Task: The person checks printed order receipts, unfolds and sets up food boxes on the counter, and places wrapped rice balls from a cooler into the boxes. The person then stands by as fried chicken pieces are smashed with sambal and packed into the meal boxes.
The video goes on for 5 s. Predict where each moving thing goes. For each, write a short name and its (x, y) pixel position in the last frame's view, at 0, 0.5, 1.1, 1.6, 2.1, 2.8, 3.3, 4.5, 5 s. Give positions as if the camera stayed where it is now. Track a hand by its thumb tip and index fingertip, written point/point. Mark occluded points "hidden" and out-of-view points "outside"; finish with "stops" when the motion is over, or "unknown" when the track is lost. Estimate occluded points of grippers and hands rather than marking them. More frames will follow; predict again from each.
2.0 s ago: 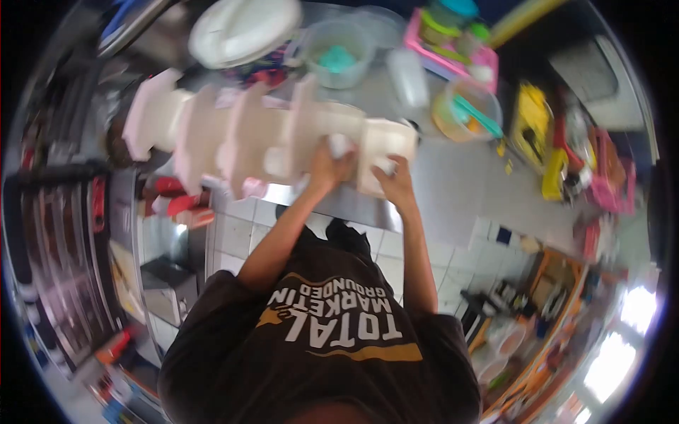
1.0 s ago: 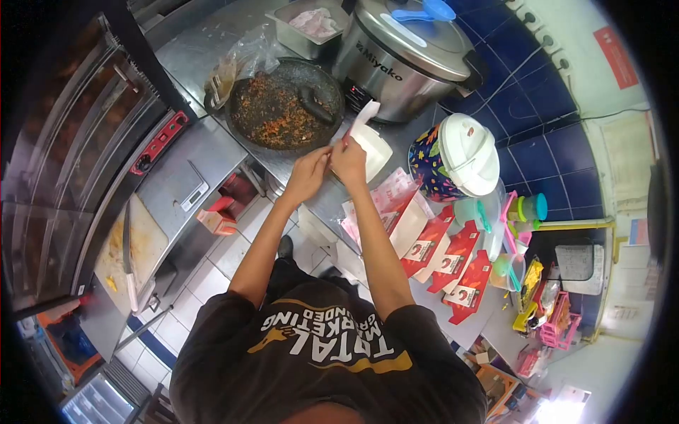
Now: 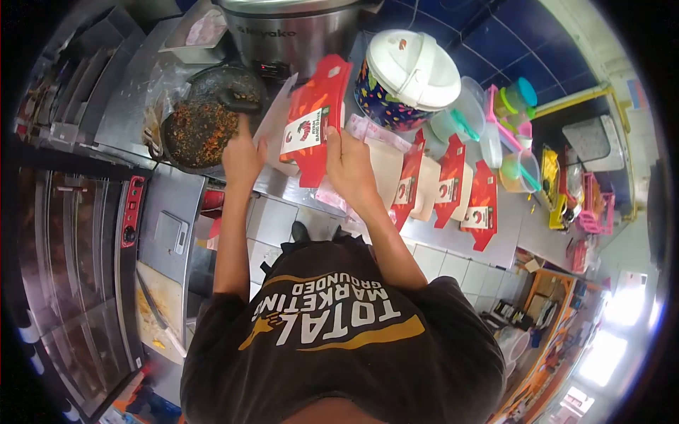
red and white meal box: hidden hidden (321, 124) (329, 156) (331, 154) (338, 154) (330, 157) (311, 146) (311, 146)
red and white meal box: (318, 122) (348, 139) (379, 137) (576, 240) (505, 213) (506, 214) (506, 214) (506, 214) (488, 203)
red and white meal box: (481, 208) (481, 208) (481, 208) (481, 208) (481, 208) (481, 208) (481, 208) (505, 220) (464, 189)
left hand: (260, 137)/(248, 122) (324, 182)/(316, 148) (318, 173)/(319, 161) (301, 176)/(299, 162) (305, 177)/(300, 169) (306, 174)/(303, 175) (308, 171)/(303, 160) (367, 301)/(360, 299) (374, 312)/(370, 311)
right hand: (329, 130)/(324, 145) (332, 162)/(330, 172) (380, 177)/(383, 169) (585, 272)/(594, 262) (512, 231)/(515, 230) (380, 188)/(388, 187) (374, 191)/(380, 189) (506, 253)/(506, 249) (493, 217)/(493, 214)

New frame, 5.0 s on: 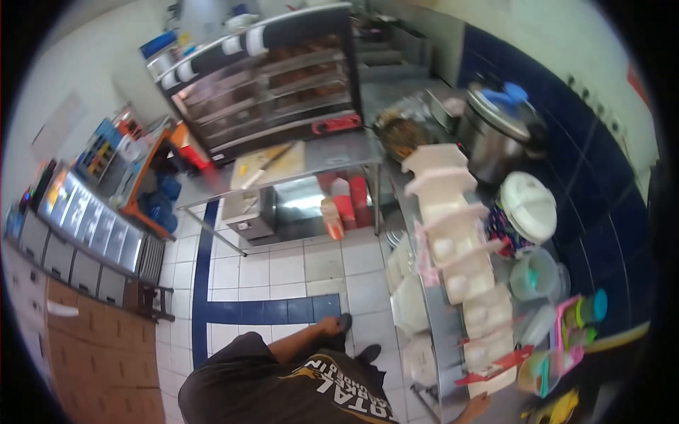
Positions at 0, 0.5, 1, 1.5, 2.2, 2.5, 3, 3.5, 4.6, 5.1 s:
red and white meal box: (493, 377) (491, 356) stops
wrapped rice ball: hidden hidden hidden hidden hidden hidden hidden hidden (222, 233) (216, 260)
wrapped rice ball: hidden hidden hidden hidden hidden hidden hidden hidden (222, 227) (220, 252)
left hand: (341, 328)/(339, 328) (289, 339)/(290, 345) (244, 359)/(243, 361) (202, 312)/(205, 313) (210, 279)/(213, 279) (234, 268)/(237, 267) (246, 261)/(249, 259) (243, 252)/(245, 250) (218, 233)/(226, 228) (211, 260)/(224, 256)
right hand: (486, 391)/(487, 393) (492, 367)/(507, 369) (311, 326)/(318, 327) (259, 275)/(265, 272) (225, 221)/(227, 222) (242, 207)/(244, 207) (255, 214)/(255, 207) (254, 218)/(253, 212) (224, 217)/(229, 211) (244, 205)/(246, 196)

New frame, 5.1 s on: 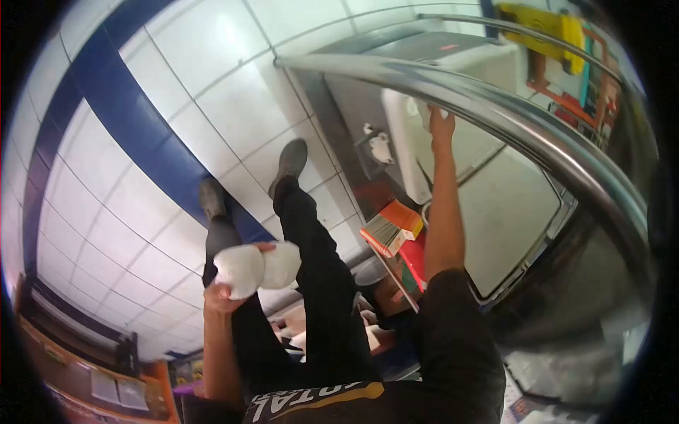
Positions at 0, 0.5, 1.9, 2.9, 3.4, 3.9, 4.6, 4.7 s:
wrapped rice ball: (239, 271) outside outside hidden hidden hidden hidden hidden
wrapped rice ball: (279, 265) outside outside hidden hidden hidden hidden hidden
wrapped rice ball: (435, 112) outside hidden hidden hidden hidden hidden hidden
left hand: (228, 293)/(265, 245) outside outside (408, 392)/(409, 392) (456, 387)/(461, 385) (497, 377)/(499, 376) (487, 410)/(490, 410) (492, 407)/(495, 407)
right hand: (434, 100)/(456, 100) outside outside (396, 399)/(397, 396) (449, 400)/(451, 398) (498, 364)/(500, 363) (527, 377)/(526, 357) (527, 373)/(532, 350)

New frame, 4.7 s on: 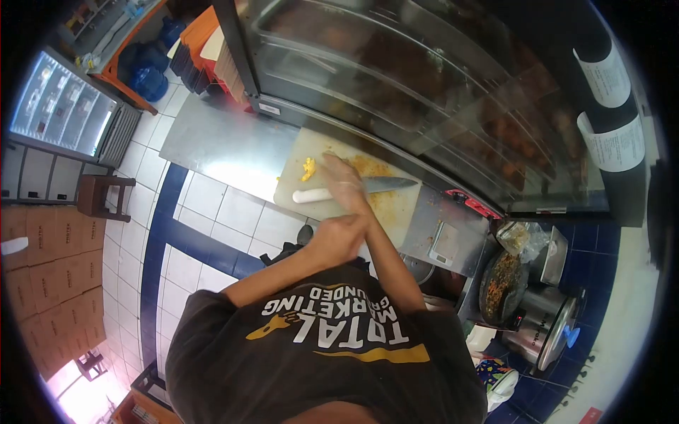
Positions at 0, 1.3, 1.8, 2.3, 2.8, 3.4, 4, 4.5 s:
black stone pestle: (507, 300) (507, 300) (507, 300) (507, 300) (507, 300) (507, 300) (543, 295) (510, 283)
sliding glass warmer door: hidden (627, 225) (540, 171) (472, 122) stops
metal tray of fried chicken: hidden (530, 186) (530, 186) (488, 161) (482, 158) (464, 152) stops
left hand: (363, 235)/(365, 231) (354, 218)/(354, 219) (380, 225)/(378, 227) (423, 246)/(421, 245) (424, 251)/(424, 250) (433, 255)/(431, 255) (439, 259)/(437, 260) (439, 263)/(437, 263)
right hand: (319, 166)/(325, 153) (564, 358)/(567, 343) (552, 216)/(560, 214) (518, 195)/(522, 188) (506, 180)/(509, 190) (513, 282)/(511, 289) (547, 294)/(545, 300) (515, 278)/(511, 283)

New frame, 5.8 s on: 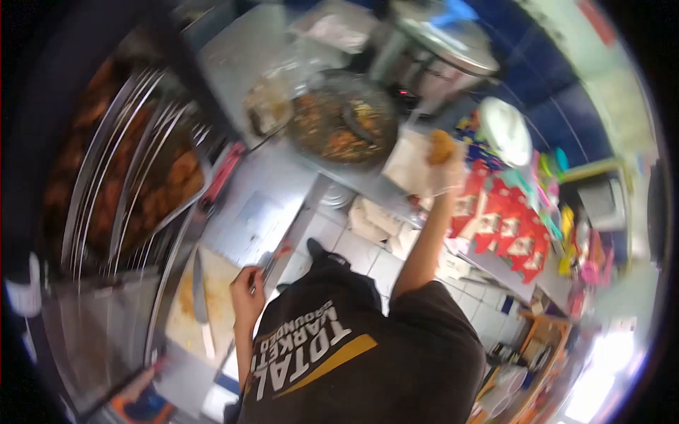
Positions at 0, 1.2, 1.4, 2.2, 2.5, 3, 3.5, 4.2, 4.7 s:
fried chicken piece: (440, 147) (407, 157) stops
fried chicken piece: hidden hidden hidden (315, 123) (315, 123) (318, 119) (322, 119) (322, 119) (334, 121)
black stone pestle: (358, 123) (358, 123) (358, 123) (356, 113) (351, 77) (342, 90) (333, 102) (350, 109) (364, 122)
left hand: (258, 273)/(260, 271) (232, 253)/(238, 250) (230, 258)/(236, 256) (241, 267)/(246, 267) (240, 271)/(245, 271) (249, 271)/(254, 272) (255, 262)/(260, 262) (254, 260)/(259, 260) (252, 267)/(257, 267)
right hand: (453, 141)/(437, 136) (165, 200)/(165, 176) (173, 200)/(170, 177) (348, 124)/(364, 106) (353, 79)/(359, 71) (318, 116)/(330, 113) (321, 97)/(328, 101) (337, 118)/(356, 102) (324, 110)/(337, 103)

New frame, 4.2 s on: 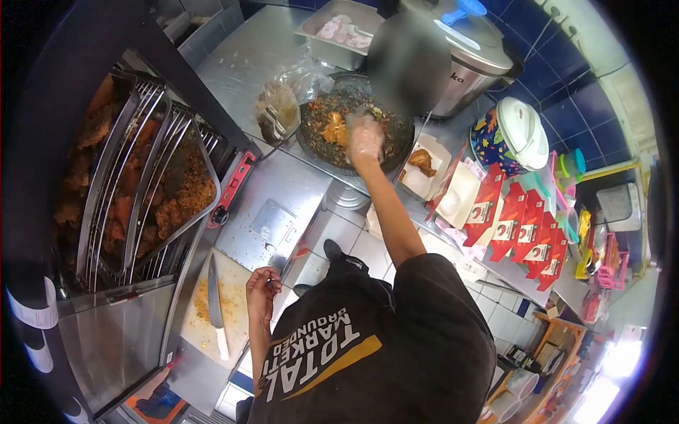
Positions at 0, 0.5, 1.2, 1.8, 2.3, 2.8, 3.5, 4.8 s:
fried chicken piece: (421, 161) (421, 161) (421, 161) (425, 154) (441, 148) (388, 149) (464, 159) hidden
fried chicken piece: (334, 128) (344, 128) (421, 160) (462, 181) stops
black stone pestle: (361, 114) (372, 129) stops
left hand: (266, 270)/(272, 270) (265, 277)/(269, 276) (280, 263)/(284, 263) (270, 268)/(274, 267) (273, 265)/(278, 264) (279, 260)/(284, 260) (280, 262)/(284, 261) (237, 316)/(240, 313)
right hand: (349, 124)/(368, 107) (335, 115)/(348, 108) (489, 168)/(493, 169) (423, 150)/(432, 150) (447, 143)/(440, 146) (396, 144)/(383, 142) (470, 161)/(459, 165) (153, 232)/(146, 222)

